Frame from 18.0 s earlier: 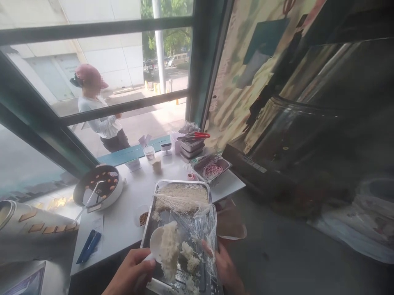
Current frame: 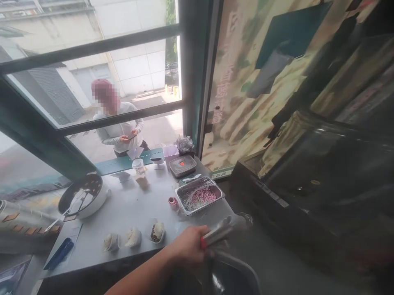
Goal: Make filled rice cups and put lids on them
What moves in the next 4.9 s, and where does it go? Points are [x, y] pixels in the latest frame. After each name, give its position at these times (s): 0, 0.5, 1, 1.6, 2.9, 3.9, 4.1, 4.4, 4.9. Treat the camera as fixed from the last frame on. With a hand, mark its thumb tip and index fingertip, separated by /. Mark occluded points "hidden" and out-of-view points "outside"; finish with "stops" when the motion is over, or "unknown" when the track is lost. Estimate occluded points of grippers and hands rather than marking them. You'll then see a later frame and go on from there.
red-handled metal tongs: [211, 236] [177, 176] [142, 249] [86, 270] [81, 243] [107, 241] [102, 235] [98, 230] [131, 244]
plastic container of dark beans: hidden hidden hidden [134, 278] [129, 254] [146, 260] [161, 259] [171, 260] [163, 273]
clear lid with orange valve: [231, 227] [190, 196] stops
left hand: [210, 258]/[208, 248] [181, 185]/[175, 186] [125, 261]/[138, 237] [70, 274]/[88, 266] [67, 252]/[76, 241] [96, 243]/[99, 245] [97, 238]/[97, 238] [93, 235]/[95, 233] [120, 241]/[128, 243]

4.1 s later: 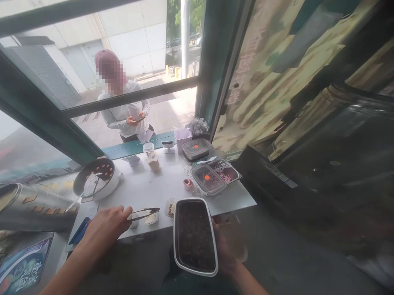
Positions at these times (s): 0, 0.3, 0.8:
red-handled metal tongs: [131, 216] [125, 210] [167, 223]
plastic container of dark beans: [195, 236] [206, 237] [202, 249]
left hand: [127, 218]/[126, 218] [122, 216]/[122, 213] [157, 221]/[161, 222]
right hand: [207, 218]/[187, 222] [221, 223]/[204, 225] [215, 227]/[193, 233]

